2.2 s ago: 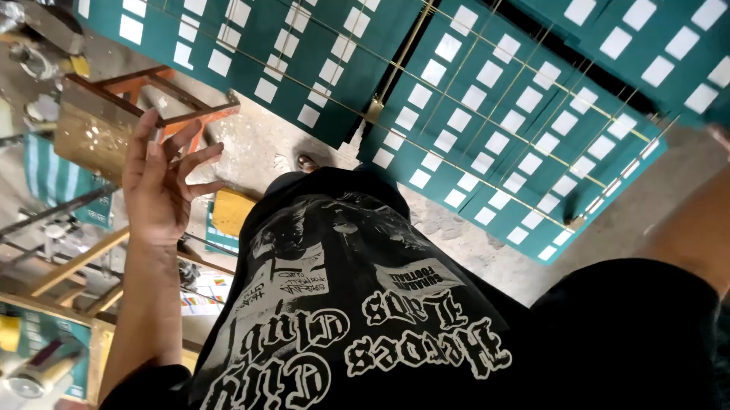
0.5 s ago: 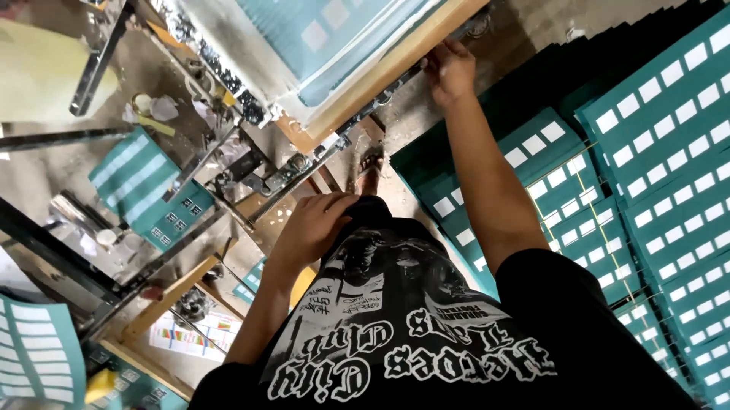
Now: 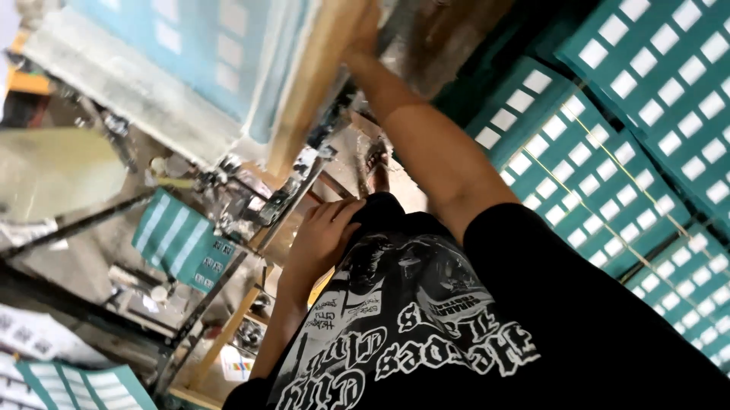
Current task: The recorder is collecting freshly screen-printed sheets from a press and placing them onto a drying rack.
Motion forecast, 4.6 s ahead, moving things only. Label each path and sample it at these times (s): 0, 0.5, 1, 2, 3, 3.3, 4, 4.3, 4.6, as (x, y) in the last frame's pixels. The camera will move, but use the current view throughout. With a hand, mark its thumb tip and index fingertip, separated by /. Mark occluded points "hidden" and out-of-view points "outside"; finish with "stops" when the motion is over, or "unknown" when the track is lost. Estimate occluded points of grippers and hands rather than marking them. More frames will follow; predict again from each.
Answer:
green sheet with white squares: hidden (475, 130) (438, 152) (423, 128) (438, 136) stops
left hand: (356, 227)/(359, 203) (376, 210)/(384, 191) (418, 204)/(432, 172) (382, 222)/(391, 186) (395, 227)/(418, 200) (398, 224)/(418, 197) (385, 219)/(383, 188) (389, 218)/(389, 191) (393, 214)/(396, 188)
right hand: outside (525, 125)/(526, 129) (483, 155)/(489, 158) (471, 134)/(483, 139) (471, 236)/(468, 234) (474, 238)/(468, 233) (505, 185)/(505, 186) (492, 140)/(489, 146) (497, 139)/(500, 141)

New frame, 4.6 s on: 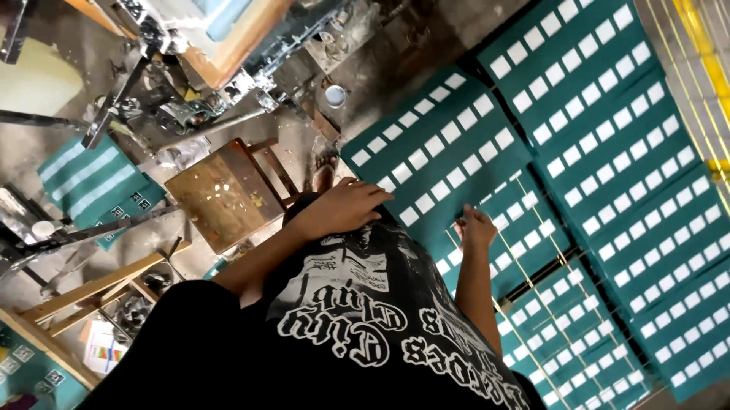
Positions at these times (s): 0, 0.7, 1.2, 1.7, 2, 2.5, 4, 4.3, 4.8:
left hand: (379, 217)/(390, 196) (395, 209)/(409, 192) (405, 212)/(422, 194) (343, 214)/(350, 188) (337, 215)/(345, 187) (367, 205)/(375, 174) (291, 165)/(293, 132) (276, 168)/(285, 143) (264, 157)/(271, 136)
right hand: (466, 206)/(467, 210) (533, 253)/(531, 253) (538, 219)/(542, 217) (482, 202)/(485, 197) (451, 214)/(452, 209) (454, 234)/(457, 230) (363, 160)/(365, 156) (310, 61)/(309, 52) unknown

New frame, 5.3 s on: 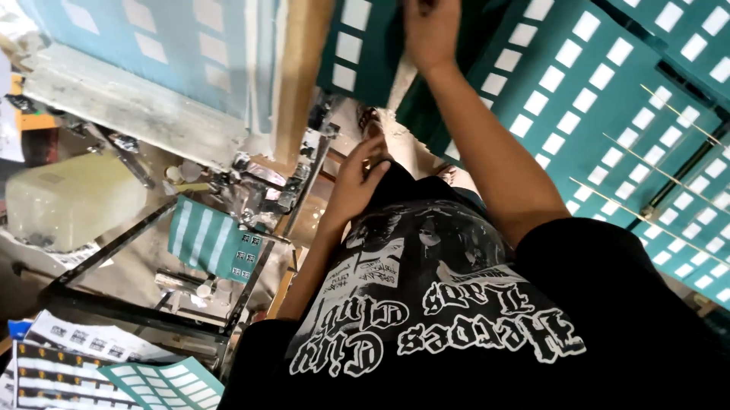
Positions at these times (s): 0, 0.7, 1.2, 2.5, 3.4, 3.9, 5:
green sheet with white squares: (365, 40) (672, 322) (628, 256) hidden (711, 300) stops
left hand: (390, 166)/(387, 140) (444, 184)/(447, 174) (440, 166)/(475, 157) (506, 207)/(516, 183) (493, 210)/(500, 183) (504, 177)/(498, 143) (424, 156)/(424, 131)
right hand: (437, 2)/(438, 5) (729, 205)/outside unknown

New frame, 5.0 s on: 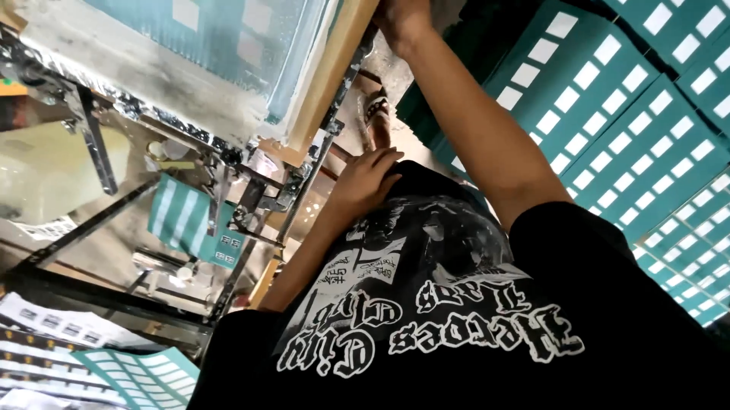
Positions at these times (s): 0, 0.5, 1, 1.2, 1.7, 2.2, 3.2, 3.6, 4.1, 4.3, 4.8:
green sheet with white squares: hidden hidden (530, 215) (541, 251) (539, 235) (538, 226) (620, 303) stops
left hand: (398, 178)/(401, 154) (399, 164)/(400, 145) (425, 124)/(449, 127) (487, 171)/(500, 164) (504, 189)/(503, 185) (456, 191)/(453, 189) (427, 231)/(425, 206) (386, 194)/(392, 165) (385, 214)/(402, 190) (381, 236)/(404, 220) (363, 242)/(379, 218)

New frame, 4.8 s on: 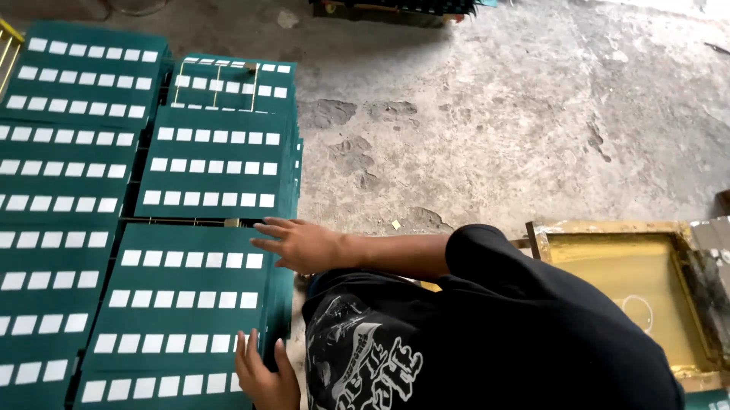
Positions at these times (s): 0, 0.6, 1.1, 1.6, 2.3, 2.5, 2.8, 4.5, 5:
green sheet with white squares: hidden hidden hidden outside outside (92, 403) (86, 372) (197, 35) (197, 35)
left hand: (282, 340)/(257, 329) (253, 350)/(219, 363) (244, 353)/(206, 366) (243, 306)/(207, 305) (255, 347)/(223, 369) (252, 342)/(219, 360) (249, 335)/(220, 346) (278, 227)/(245, 225) (275, 226)/(242, 231)
right hand: (279, 267)/(253, 241) (248, 293)/(206, 304) (228, 329)/(182, 341) (244, 272)/(202, 266) (42, 355)/(57, 358) outside/(51, 395) (101, 272)/(86, 270) outside unknown

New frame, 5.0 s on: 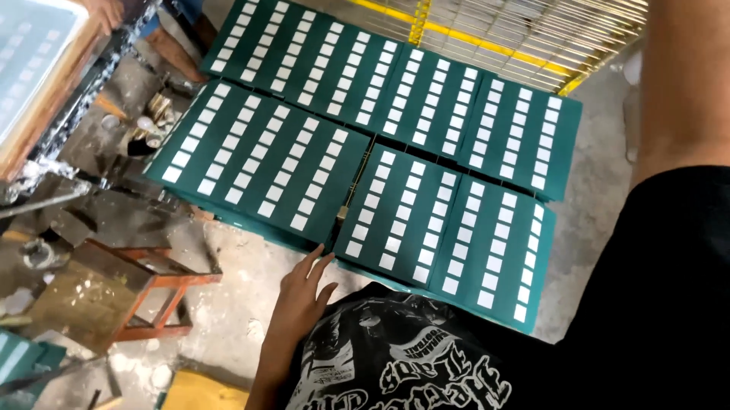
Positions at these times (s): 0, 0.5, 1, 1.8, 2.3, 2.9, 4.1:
yellow wire rack shelf: hidden (348, 71) (327, 177) (395, 171) stops
left hand: (336, 284)/(330, 254) (330, 284)/(318, 257) (313, 284)/(304, 255) (217, 198)/(175, 182) unknown

